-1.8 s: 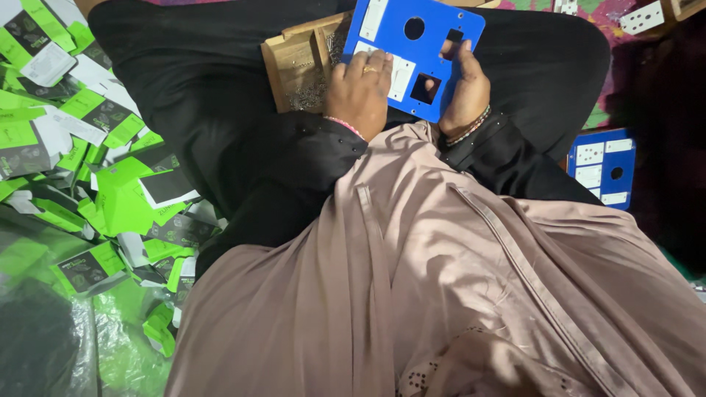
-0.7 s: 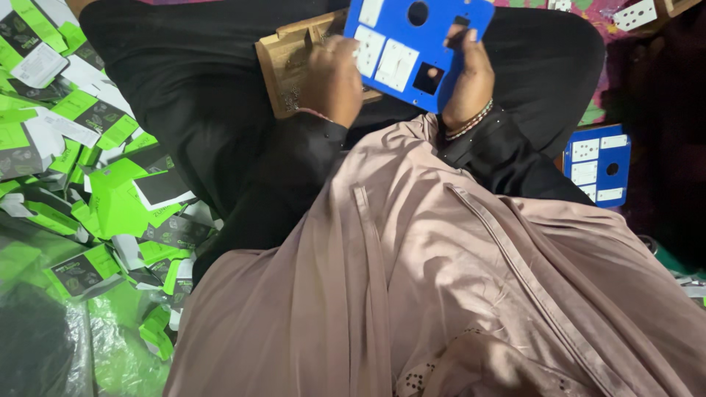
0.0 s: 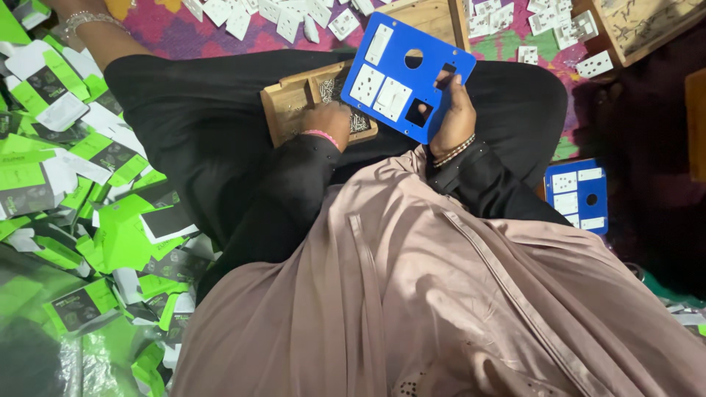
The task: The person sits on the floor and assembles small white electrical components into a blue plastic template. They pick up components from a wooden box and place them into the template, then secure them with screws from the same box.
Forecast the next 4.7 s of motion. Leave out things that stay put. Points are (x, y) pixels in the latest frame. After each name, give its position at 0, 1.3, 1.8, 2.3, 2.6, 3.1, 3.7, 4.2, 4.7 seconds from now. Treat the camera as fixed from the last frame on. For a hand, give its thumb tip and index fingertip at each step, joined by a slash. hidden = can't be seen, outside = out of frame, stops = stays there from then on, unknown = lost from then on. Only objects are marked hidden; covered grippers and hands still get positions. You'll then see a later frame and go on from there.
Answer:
blue plastic switchboard plate: (407, 78) (419, 67) (415, 71) (431, 66) (430, 74) (420, 76) (402, 92) (385, 106) (388, 104)
left hand: (345, 114)/(346, 114) (383, 94)/(377, 90) (377, 99)/(374, 94) (368, 98)/(370, 79) (349, 116)/(352, 113) (346, 104)/(343, 101) (374, 98)/(379, 93) (386, 109)/(403, 99) (384, 108)/(384, 102)
right hand: (463, 71)/(436, 70) (487, 58)/(457, 52) (485, 59)/(448, 55) (500, 60)/(472, 55) (492, 71)/(461, 64) (480, 72)/(450, 69) (459, 80)/(428, 80) (439, 93)/(409, 97) (444, 92)/(413, 94)

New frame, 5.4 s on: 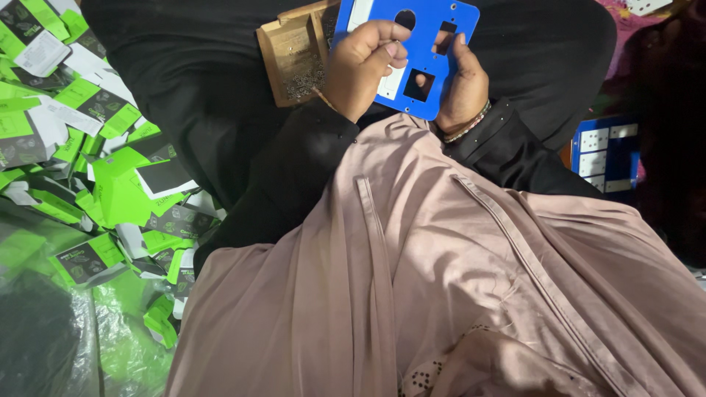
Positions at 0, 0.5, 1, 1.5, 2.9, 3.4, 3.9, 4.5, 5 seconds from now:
blue plastic switchboard plate: (403, 47) (403, 49) (401, 52) (404, 47) (395, 60) (396, 61) (395, 60) (399, 55) (412, 44)
left hand: (394, 49)/(405, 35) (398, 57)/(394, 53) (396, 63)/(391, 62) (395, 69)/(393, 69) (392, 72)/(395, 44) (394, 74)/(392, 47) (395, 74)/(392, 47) (397, 66)/(401, 36) (413, 87)/(413, 49)
right hand: (465, 34)/(432, 36) (466, 36)/(432, 39) (462, 37)/(431, 40) (465, 36)/(432, 37) (457, 38)/(425, 45) (457, 39)/(426, 45) (455, 38)/(425, 45) (461, 32)/(429, 39) (479, 30)/(443, 33)

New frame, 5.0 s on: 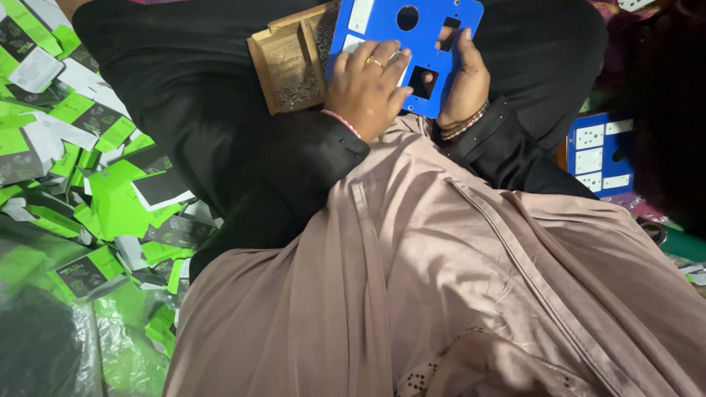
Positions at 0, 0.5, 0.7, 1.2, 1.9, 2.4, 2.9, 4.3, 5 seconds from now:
blue plastic switchboard plate: (405, 45) (407, 42) (402, 46) (401, 47) (398, 48) (396, 49) (391, 54) (427, 27) (420, 26)
left hand: (408, 89)/(406, 51) (394, 61)/(401, 41) (391, 59)/(395, 52) (403, 59)/(392, 46) (389, 60)/(392, 57) (394, 60)/(389, 59) (389, 61)/(388, 62) (342, 56)/(342, 56) (367, 60)/(375, 51)
right hand: (471, 29)/(436, 33) (473, 24)/(435, 31) (466, 27)/(431, 34) (463, 29)/(427, 35) (463, 30)/(427, 35) (461, 32)/(427, 36) (456, 33)/(421, 42) (499, 20)/(467, 19) (493, 8)/(459, 13)

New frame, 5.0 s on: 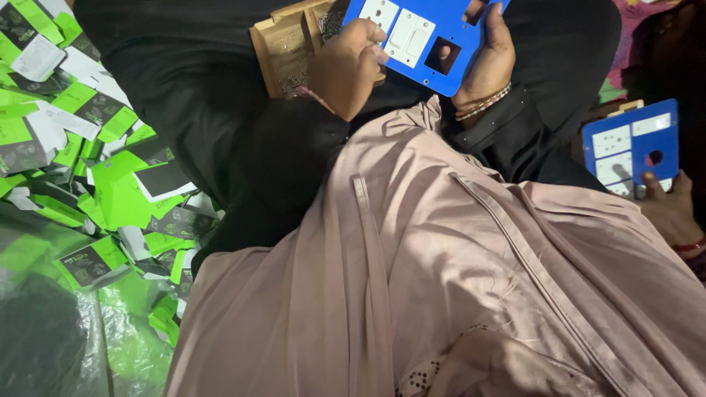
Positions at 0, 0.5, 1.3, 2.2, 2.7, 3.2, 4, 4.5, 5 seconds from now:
blue plastic switchboard plate: (428, 17) (422, 25) (409, 30) (351, 39) (371, 67) (370, 56) outside outside outside
left hand: (373, 51)/(382, 41) (399, 66)/(399, 65) (350, 48)/(333, 24) (285, 52)/(295, 41) (307, 72)/(321, 65) (307, 61)/(321, 53) outside outside outside
right hand: outside/(469, 3) (499, 8)/(462, 13) (481, 11)/(444, 15) outside outside outside unknown

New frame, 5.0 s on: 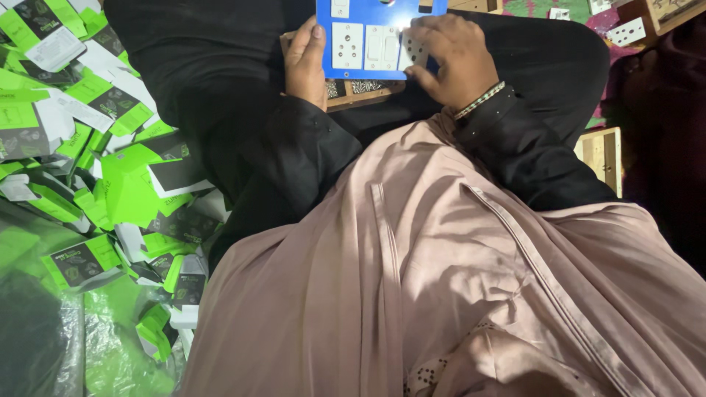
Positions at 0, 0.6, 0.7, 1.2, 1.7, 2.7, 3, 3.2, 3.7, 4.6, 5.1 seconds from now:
blue plastic switchboard plate: (382, 21) (388, 35) (388, 35) (390, 41) (393, 36) (380, 21) (392, 34) (404, 52) (438, 24) (409, 38) (401, 41)
white socket module: (415, 49) (417, 67) (416, 67) (418, 73) (431, 63) (414, 48) (420, 65) (425, 90) (440, 63) (417, 72) (414, 76)
left hand: (317, 18)/outside (330, 24)/(342, 8) (330, 26)/(341, 10) (332, 28)/(342, 13) (334, 25)/(342, 11) (316, 18)/outside (325, 26)/(336, 9) (339, 36)/(347, 21) (358, 89)/(358, 82) (385, 83)/(384, 78) (399, 92)/(397, 92)
right hand: (413, 72)/(413, 33) (407, 90)/(406, 40) (406, 91)/(401, 39) (411, 85)/(405, 46) (441, 52)/(435, 43) (417, 72)/(423, 64) (455, 28)/(452, 14) (465, 22)/(439, 29) (508, 2)/(481, 18) (475, 12)/(457, 35) (469, 19)/(450, 37)

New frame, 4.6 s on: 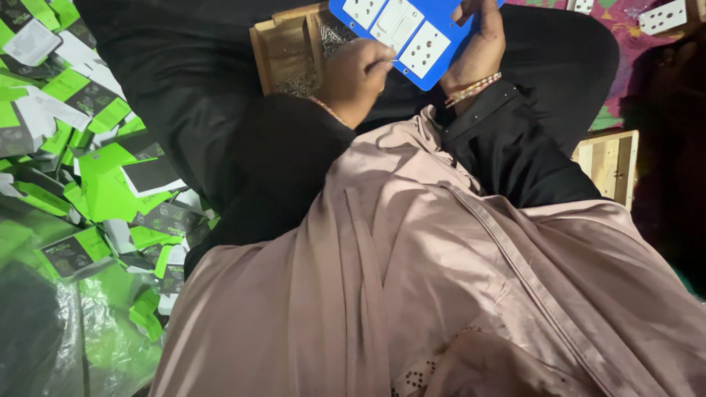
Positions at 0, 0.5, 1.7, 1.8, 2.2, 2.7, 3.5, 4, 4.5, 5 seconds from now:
blue plastic switchboard plate: (417, 11) (408, 14) (409, 1) (410, 2) (410, 1) (406, 9) (404, 17) (401, 16) (391, 29) (387, 35)
white socket module: (425, 50) (421, 54) (413, 49) (414, 50) (415, 48) (413, 50) (414, 49) (415, 49) (405, 71) (407, 75)
left hand: (389, 62)/(388, 56) (404, 71)/(402, 72) (336, 70)/(335, 66) (338, 70)/(337, 68) (340, 66)/(337, 66) (377, 125)/(377, 122) (376, 148)/(384, 144) (389, 101)/(385, 96) (404, 54)/(402, 48) (411, 69)/(413, 59)
right hand: outside/(472, 7) outside/(463, 10) outside outside outside outside outside/(459, 18) outside/(460, 15) (464, 9)/(441, 27) (467, 10)/(436, 23)

